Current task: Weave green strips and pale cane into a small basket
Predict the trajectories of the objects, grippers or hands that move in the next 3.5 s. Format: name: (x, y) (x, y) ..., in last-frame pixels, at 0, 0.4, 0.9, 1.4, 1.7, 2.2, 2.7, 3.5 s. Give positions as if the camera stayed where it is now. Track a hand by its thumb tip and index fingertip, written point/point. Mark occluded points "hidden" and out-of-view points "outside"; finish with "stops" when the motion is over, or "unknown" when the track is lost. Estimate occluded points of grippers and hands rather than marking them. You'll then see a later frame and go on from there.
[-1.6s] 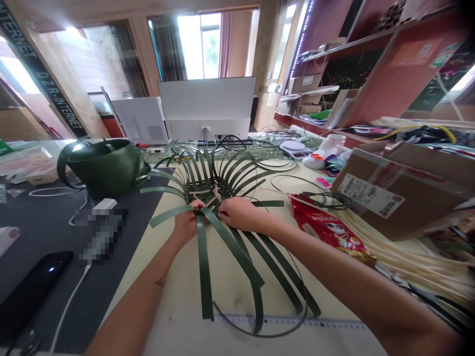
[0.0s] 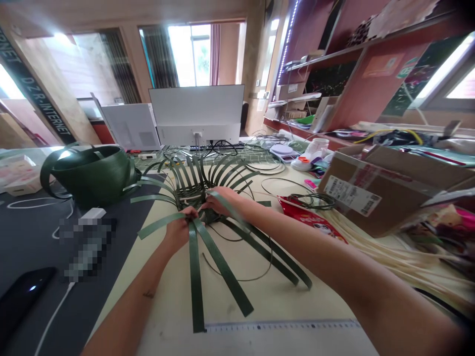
green woven basket with splayed strips: (200, 203) (202, 203) (201, 201) (199, 199) (206, 206) (213, 215) (214, 217) (214, 212)
thin green weaving strip: (267, 269) (272, 276) (262, 267) (257, 261) (274, 272) (284, 301) (276, 296) (232, 286)
left hand: (202, 222)/(197, 220) (202, 222)/(194, 219) (199, 222)/(196, 210) (196, 216)/(190, 207) (203, 233)/(196, 220) (208, 238)/(197, 223) (207, 237)/(193, 214) (200, 233)/(187, 227)
right hand: (202, 206)/(211, 207) (206, 216)/(214, 218) (202, 215)/(214, 218) (202, 215)/(208, 215) (209, 229)/(215, 232) (216, 237)/(232, 243) (219, 238)/(226, 242) (218, 235)/(228, 239)

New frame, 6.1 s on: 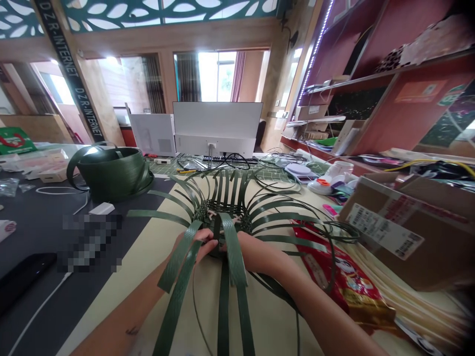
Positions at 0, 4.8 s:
thin green weaving strip: (297, 311) (333, 260)
right hand: (229, 255)/(217, 258) (225, 267)/(227, 274)

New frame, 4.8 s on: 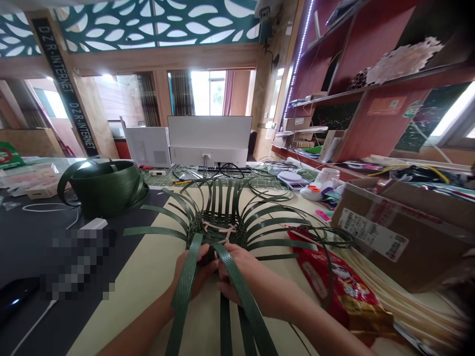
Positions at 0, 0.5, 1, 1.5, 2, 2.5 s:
thin green weaving strip: (327, 267) (327, 273) (323, 348) (322, 347) (350, 350) (357, 353)
left hand: (217, 261)/(212, 264) (217, 261)/(214, 262) (217, 259)/(213, 265) (214, 260)/(219, 258) (213, 262)/(222, 259) unknown
right hand: (224, 281)/(226, 289) (230, 299)/(217, 312) (228, 275)/(215, 282) (231, 263)/(218, 271) (232, 253)/(226, 260) (227, 249)/(220, 253)

